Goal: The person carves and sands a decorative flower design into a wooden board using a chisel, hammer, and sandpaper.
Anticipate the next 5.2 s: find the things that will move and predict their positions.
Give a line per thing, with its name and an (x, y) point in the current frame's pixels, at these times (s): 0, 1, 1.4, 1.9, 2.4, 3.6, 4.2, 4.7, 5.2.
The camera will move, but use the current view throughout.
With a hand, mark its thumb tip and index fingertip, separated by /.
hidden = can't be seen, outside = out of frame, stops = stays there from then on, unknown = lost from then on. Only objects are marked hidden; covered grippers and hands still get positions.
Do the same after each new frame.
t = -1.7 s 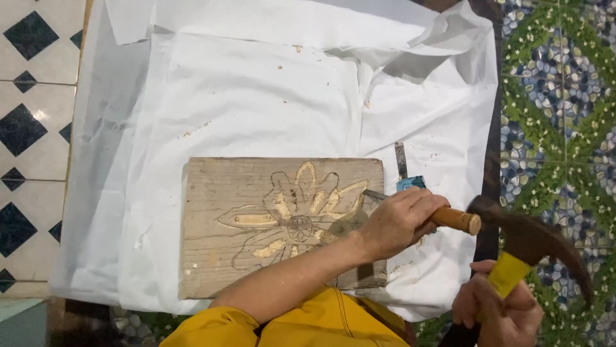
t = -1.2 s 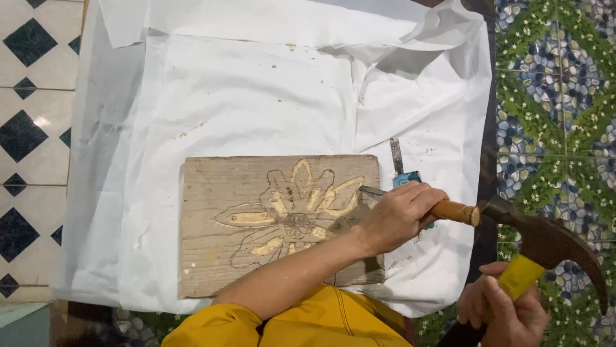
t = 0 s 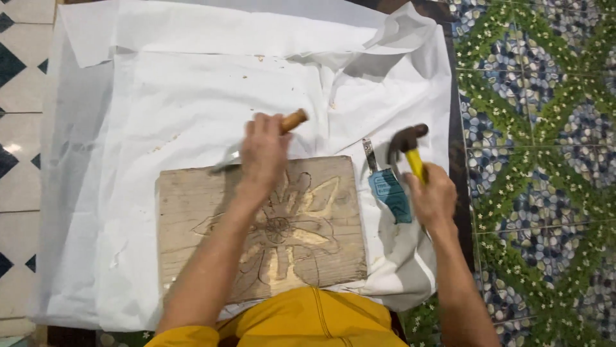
wood-handled chisel: (260, 142) (235, 145) stops
claw hammer with yellow and black handle: (424, 181) (410, 175) stops
folded teal sandpaper: (390, 195) (366, 176) (346, 184) (301, 196) (311, 189) (301, 199) (301, 198) (273, 199) (264, 191)
left hand: (291, 135)/(283, 118) (268, 146)/(258, 131) (266, 147)/(259, 135) (269, 146)/(261, 135) stops
right hand: (408, 175)/(419, 168) (380, 171)/(386, 164) (382, 190)/(387, 187) (340, 202)/(347, 195) (347, 190)/(355, 186) (342, 202)/(349, 194) (348, 205)/(351, 199) (328, 200)/(321, 199) (329, 210)/(320, 210)

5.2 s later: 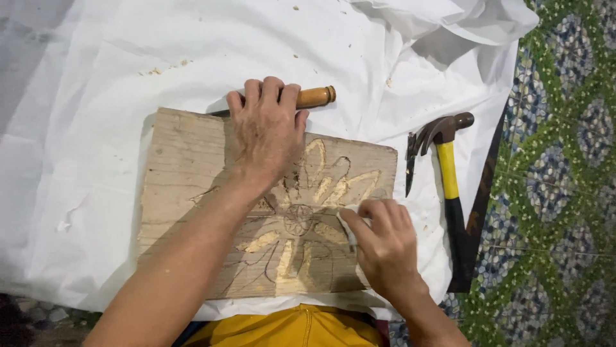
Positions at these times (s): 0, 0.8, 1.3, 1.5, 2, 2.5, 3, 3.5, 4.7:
folded teal sandpaper: (363, 199) (374, 174) (346, 211) (345, 211) (370, 211) (350, 212) (337, 210) (366, 183) (355, 184)
left hand: (305, 109)/(294, 92) (369, 168)/(364, 171) (283, 77)/(282, 86) (284, 83)/(283, 87) (284, 84)/(281, 88) (287, 84)/(283, 86) stops
right hand: (356, 215)/(344, 211) (349, 187)/(370, 158) (328, 213)/(336, 204) (337, 219)/(333, 202) (361, 208)/(363, 204) (349, 215)/(342, 205) (333, 208)/(330, 206) (358, 180)/(359, 175) (355, 181)/(349, 181)

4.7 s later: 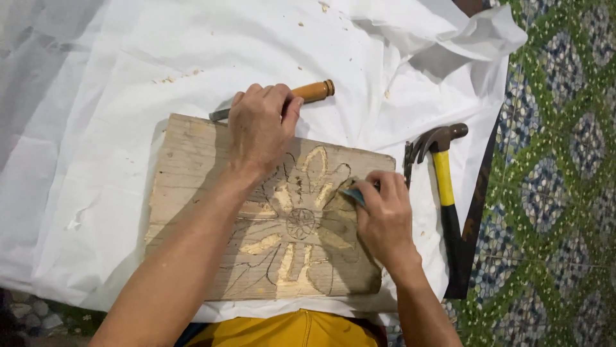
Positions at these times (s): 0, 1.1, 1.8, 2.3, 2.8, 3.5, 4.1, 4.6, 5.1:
folded teal sandpaper: (358, 193) (380, 186) (383, 194) (370, 218) (370, 212) (354, 224) (362, 221) (385, 199) (370, 191)
right hand: (358, 190)/(352, 190) (381, 188)/(379, 184) (383, 190)/(376, 191) (368, 216)/(364, 213) (362, 207)/(366, 204) (354, 218)/(351, 217) (362, 215)/(357, 215) (384, 193)/(381, 194) (368, 190)/(362, 184)

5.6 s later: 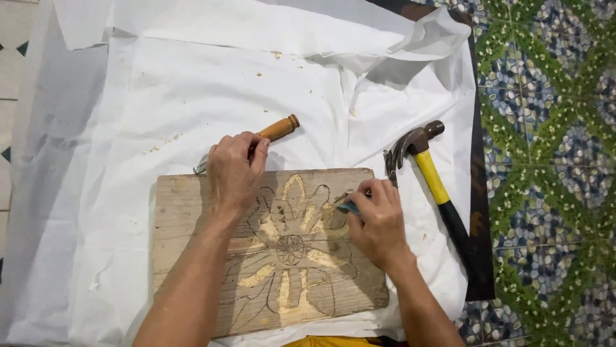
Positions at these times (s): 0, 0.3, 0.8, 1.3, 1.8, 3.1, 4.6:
folded teal sandpaper: (351, 205) (368, 195) (337, 213) (339, 209) (372, 200) (369, 206) (337, 208)
right hand: (351, 202)/(347, 204) (367, 197)/(361, 192) (335, 208)/(333, 208) (343, 207)/(335, 202) (372, 196)/(367, 192) (361, 202)/(360, 204) (336, 213)/(333, 207)

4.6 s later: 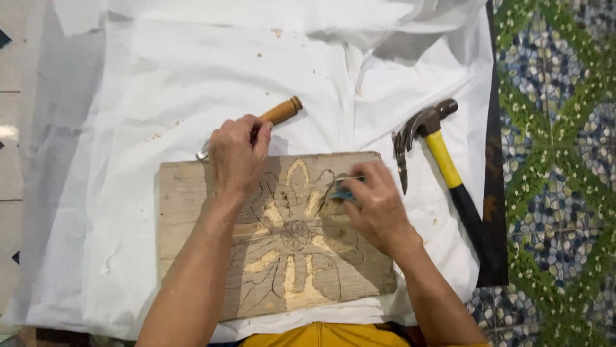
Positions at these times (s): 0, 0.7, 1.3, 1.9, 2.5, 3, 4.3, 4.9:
folded teal sandpaper: (346, 190) (371, 175) (376, 191) (365, 218) (366, 206) (380, 181) (389, 177) (367, 208)
right hand: (345, 195)/(342, 189) (372, 174)/(372, 176) (369, 187)/(369, 187) (354, 220)/(355, 217) (359, 203)/(361, 203) (374, 177)/(373, 178) (389, 173)/(386, 172) (363, 208)/(360, 209)

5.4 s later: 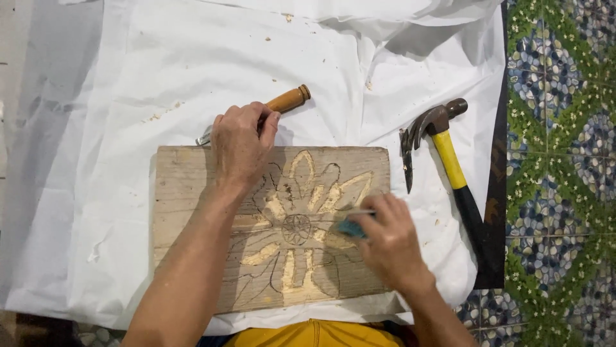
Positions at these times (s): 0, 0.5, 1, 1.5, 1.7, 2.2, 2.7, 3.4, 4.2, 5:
folded teal sandpaper: (353, 225) (365, 218) (371, 210) (340, 219) (345, 202) (358, 183) (365, 181) (378, 178) (363, 187) (379, 177)
right hand: (338, 223)/(347, 217) (354, 214)/(360, 214) (367, 207)/(370, 208) (330, 220)/(333, 214) (342, 200)/(340, 195) (356, 182)/(354, 179) (364, 179)/(365, 180) (380, 177)/(378, 174) (358, 186)/(361, 186) (375, 176)/(374, 174)

